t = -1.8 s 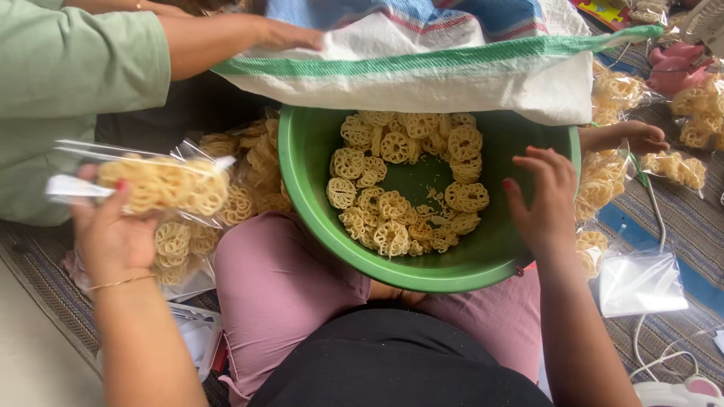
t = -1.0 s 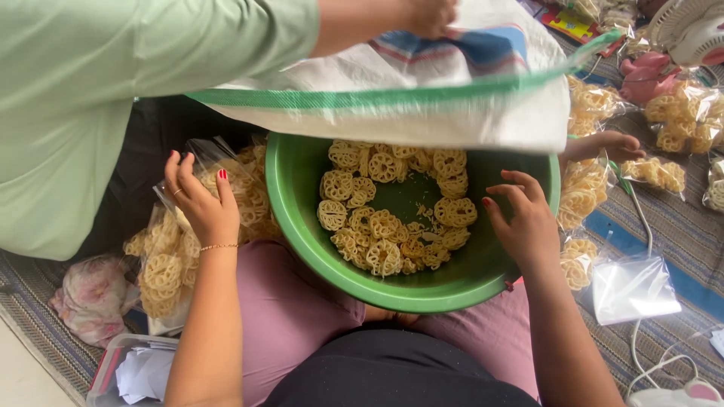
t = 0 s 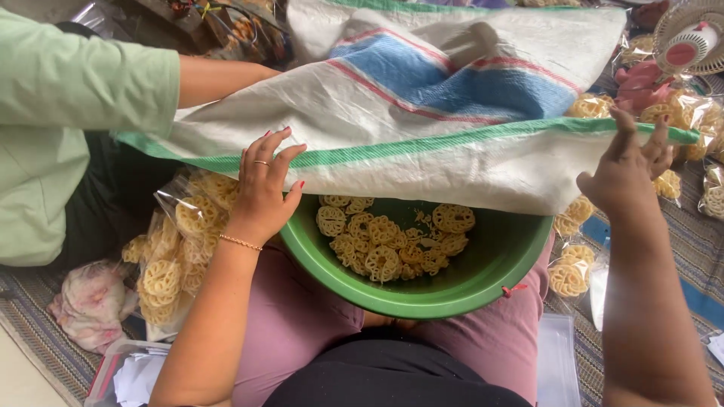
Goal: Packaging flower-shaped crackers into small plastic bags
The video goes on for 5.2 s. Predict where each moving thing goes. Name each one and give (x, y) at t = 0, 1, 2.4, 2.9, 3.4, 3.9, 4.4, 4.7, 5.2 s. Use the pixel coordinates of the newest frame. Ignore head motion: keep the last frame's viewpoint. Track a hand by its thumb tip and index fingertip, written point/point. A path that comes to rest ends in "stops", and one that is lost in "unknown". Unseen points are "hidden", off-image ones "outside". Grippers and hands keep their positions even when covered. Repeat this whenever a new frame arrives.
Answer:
white woven sack with stripes: (419, 119) (435, 95) (449, 124) (455, 105) (433, 101) stops
clear plastic cracker bag: hidden hidden hidden hidden (598, 226) (404, 154) (403, 199) (409, 205) (408, 188)
left hand: (298, 182)/(302, 152) (281, 133)/(267, 129) (396, 283)/(411, 257) (436, 206)/(425, 163) (435, 163)/(455, 144) (382, 161)/(417, 104) (398, 215)/(382, 225) (404, 206)/(391, 216) (412, 184)/(397, 197)
right hand: (592, 183)/(609, 116) (648, 166)/(682, 142) (532, 374)/(539, 371) (544, 371)/(544, 373) (623, 243)/(621, 225) (435, 157)/(422, 155) (388, 215)/(396, 189) (396, 223)/(407, 217) (395, 208)/(400, 205)

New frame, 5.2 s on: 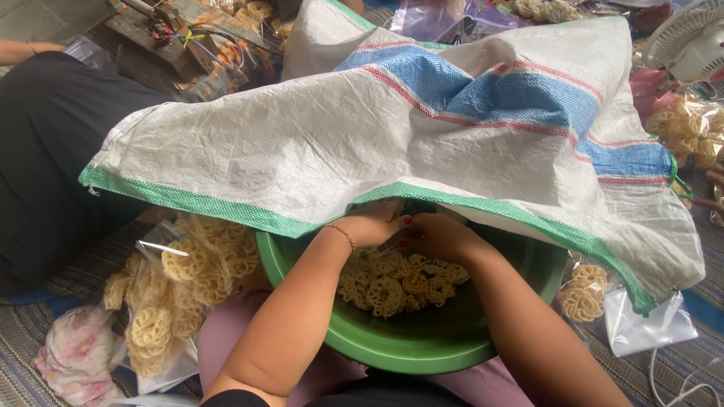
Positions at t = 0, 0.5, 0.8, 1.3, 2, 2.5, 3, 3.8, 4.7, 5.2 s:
white woven sack with stripes: (424, 136) (424, 136) (440, 84) (428, 99) (445, 113) (456, 114) stops
clear plastic cracker bag: (404, 220) (389, 217) (393, 216) (384, 175) (349, 170) (404, 187) (383, 194) (384, 173) (380, 185) (379, 192)
stack of flower crackers: hidden hidden hidden hidden hidden hidden (445, 173) (436, 156) (412, 173) (441, 155)
left hand: (408, 216)/(393, 229) (396, 219)/(388, 208) (403, 214)/(381, 223) (363, 153)/(358, 165) (335, 142)/(331, 152) (381, 151)/(392, 154) (373, 179)/(390, 178) (372, 184)/(368, 164) (386, 184)/(385, 176) (378, 184)/(378, 170)
right hand: (391, 245)/(397, 238) (395, 250)/(400, 209) (431, 115)/(469, 39) (402, 215)/(384, 173) (493, 146)/(487, 110) (451, 220)/(445, 201) (450, 201)/(432, 178) (438, 165)/(456, 141) (415, 180)/(417, 153) (449, 154)/(457, 130)

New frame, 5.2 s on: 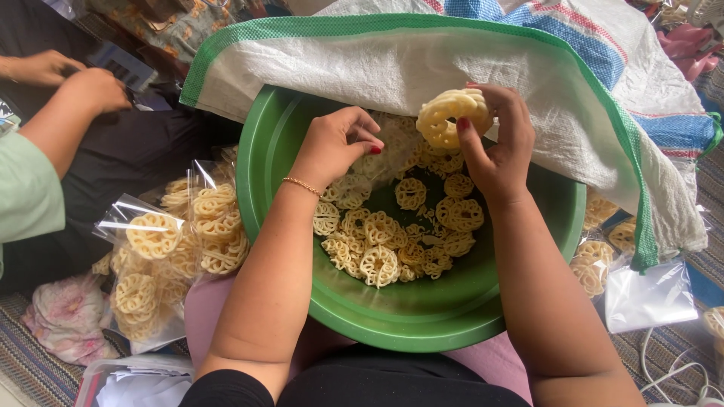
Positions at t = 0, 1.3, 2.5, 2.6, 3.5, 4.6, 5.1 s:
clear plastic cracker bag: (379, 158) (381, 170) (363, 122) (363, 121) (368, 169) (375, 175) (369, 128)
stack of flower crackers: (452, 118) (402, 152) (366, 113) (366, 115) (383, 167) (367, 192) (371, 156)
stack of flower crackers: hidden hidden hidden hidden (428, 127) (385, 166) (369, 114)
left hand: (378, 150)/(379, 133) (398, 156)/(397, 133) (360, 102)/(360, 103) (367, 112)/(359, 106) (382, 177)/(390, 156) (394, 171)/(397, 153) (377, 112)/(366, 102)
right hand: (462, 117)/(474, 88) (412, 152)/(423, 135) (378, 247)/(368, 212) (380, 248)/(364, 216) (442, 120)/(449, 100) (413, 139)/(423, 136) (405, 246)/(385, 218)

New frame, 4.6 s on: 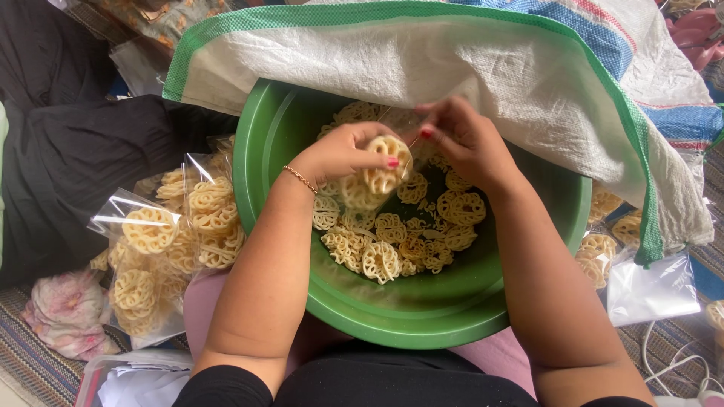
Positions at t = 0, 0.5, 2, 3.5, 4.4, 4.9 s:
clear plastic cracker bag: (376, 170) (369, 121) (380, 155) (388, 161) (380, 171) (362, 169)
stack of flower crackers: (368, 187) (372, 150) hidden hidden hidden hidden
stack of flower crackers: (386, 161) (369, 107) (386, 150) hidden hidden hidden
stack of flower crackers: hidden hidden (441, 113) (401, 142) (389, 154) (373, 157)
left hand: (395, 165)/(398, 146) (378, 104)/(366, 93) (391, 171)/(394, 134) (406, 148)/(405, 125) (406, 161)/(404, 133) (385, 160)/(388, 146)
right hand: (415, 132)/(425, 129) (407, 240)/(386, 212) (464, 106)/(451, 81) (456, 116)/(421, 121) (417, 130)/(422, 128) (462, 147)/(475, 94)

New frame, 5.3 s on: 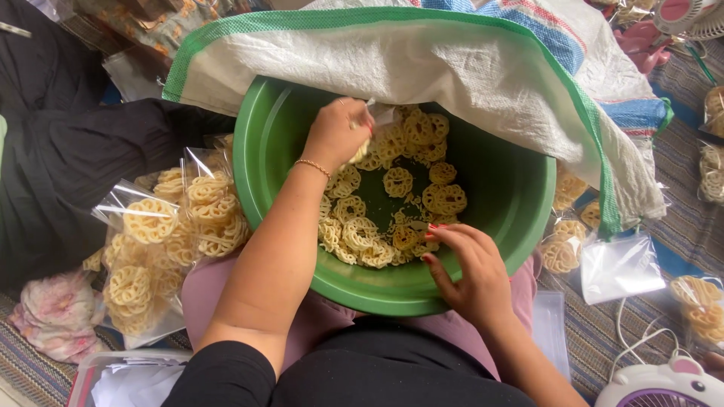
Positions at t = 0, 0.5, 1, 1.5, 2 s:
clear plastic cracker bag: (362, 133) (155, 64) (181, 171) stops
left hand: (365, 130)/(369, 128) (143, 81)/(117, 70) (191, 202)/(175, 165) (207, 245)/(206, 232) (257, 252)/(248, 245)
right hand: (426, 255)/(431, 228) (437, 252)/(436, 240) (450, 254)/(447, 245) (490, 324)/(527, 282) (518, 372)/(532, 355)

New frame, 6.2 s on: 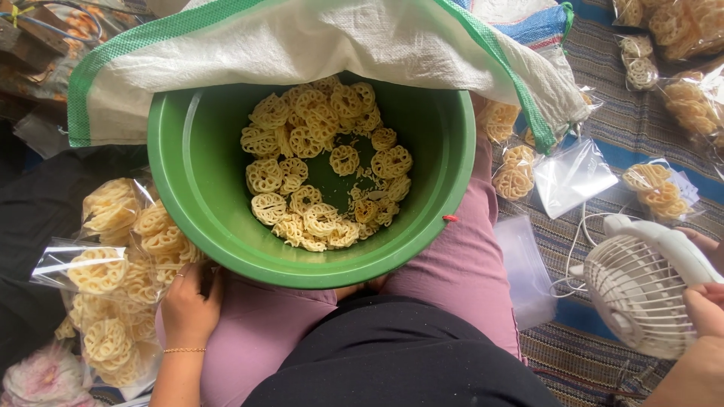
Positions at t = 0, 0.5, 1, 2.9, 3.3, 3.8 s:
white and purple fan: (650, 288) (631, 309) (647, 298) stops
empty clear plastic bag: hidden hidden hidden (458, 33) (276, 98) (285, 117)
left hand: (218, 274)/(211, 265) (216, 275)/(209, 267) (213, 275)/(204, 262) (163, 67)/(103, 15) (239, 71)/(224, 33) (285, 118)/(275, 65)
right hand: outside (709, 283)/(718, 274) (536, 254)/(543, 243) (439, 69)/(428, 34) (297, 94)/(269, 101) (312, 122)/(290, 70)

